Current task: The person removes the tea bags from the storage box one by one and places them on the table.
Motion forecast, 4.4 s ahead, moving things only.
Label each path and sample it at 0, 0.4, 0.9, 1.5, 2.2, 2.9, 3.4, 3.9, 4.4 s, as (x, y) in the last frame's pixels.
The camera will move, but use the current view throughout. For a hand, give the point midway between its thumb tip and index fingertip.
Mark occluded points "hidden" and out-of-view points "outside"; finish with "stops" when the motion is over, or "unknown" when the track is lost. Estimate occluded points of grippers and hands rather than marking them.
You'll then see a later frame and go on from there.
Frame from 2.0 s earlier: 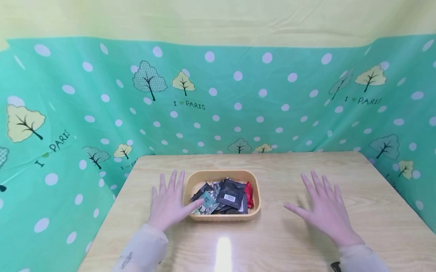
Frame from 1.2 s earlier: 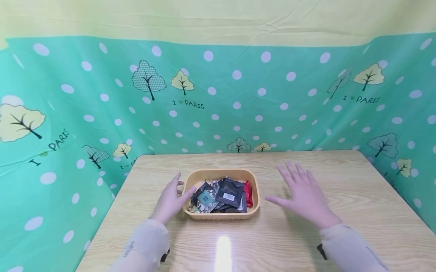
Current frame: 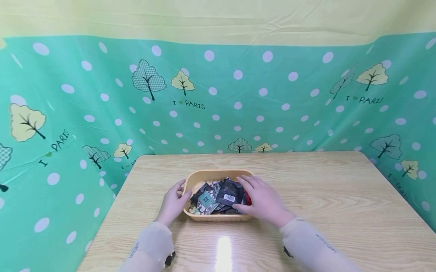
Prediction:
red and black tea bag: (230, 193) (230, 193) (230, 193) (231, 187) (230, 189) (251, 172) (273, 177) (277, 184) (274, 192)
right hand: (233, 193) (230, 195) (227, 197) (233, 193) (233, 190) (256, 176) (281, 177) (285, 186) (283, 194)

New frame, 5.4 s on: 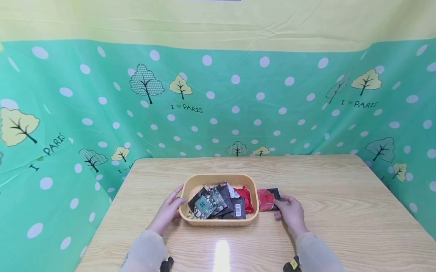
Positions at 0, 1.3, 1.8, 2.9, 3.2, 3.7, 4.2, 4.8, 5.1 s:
right hand: (277, 200) (278, 199) (269, 191) (231, 198) (224, 202) (218, 205) (213, 204) stops

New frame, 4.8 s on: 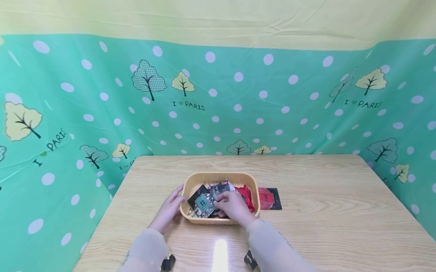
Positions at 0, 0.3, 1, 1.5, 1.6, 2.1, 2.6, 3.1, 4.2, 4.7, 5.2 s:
black floral tea bag with green label: (202, 201) (202, 200) (220, 182) (247, 172) (252, 172) (271, 176) (276, 187) (278, 192) (279, 196) stops
right hand: (212, 205) (213, 204) (231, 189) (258, 184) (262, 184) (281, 188) (288, 198) (291, 203) (294, 206) stops

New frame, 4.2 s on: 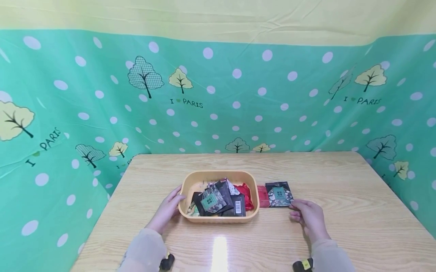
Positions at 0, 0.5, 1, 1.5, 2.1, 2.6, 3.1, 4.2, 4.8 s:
right hand: (293, 204) (293, 204) (293, 205) (292, 203) (289, 195) (281, 185) (265, 182) (228, 196) (223, 199)

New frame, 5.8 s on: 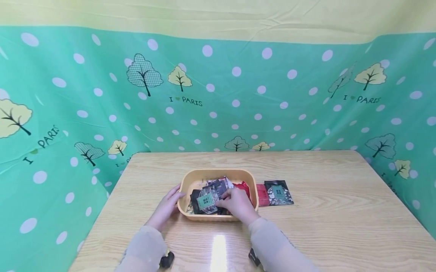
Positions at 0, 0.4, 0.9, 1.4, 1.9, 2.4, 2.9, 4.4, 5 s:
dark patterned tea bag with green label: (206, 200) (205, 201) (205, 202) (205, 203) (206, 200) (210, 190) (221, 181) (284, 181) (292, 189)
right hand: (215, 204) (214, 207) (214, 212) (215, 213) (214, 207) (218, 195) (232, 184) (297, 184) (306, 193)

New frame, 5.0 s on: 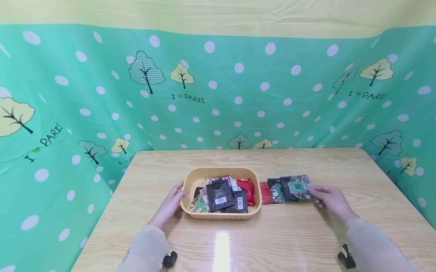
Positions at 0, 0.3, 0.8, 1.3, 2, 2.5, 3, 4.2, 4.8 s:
right hand: (310, 192) (311, 193) (312, 195) (312, 196) (311, 197) (311, 195) (310, 190) (265, 178) (239, 185)

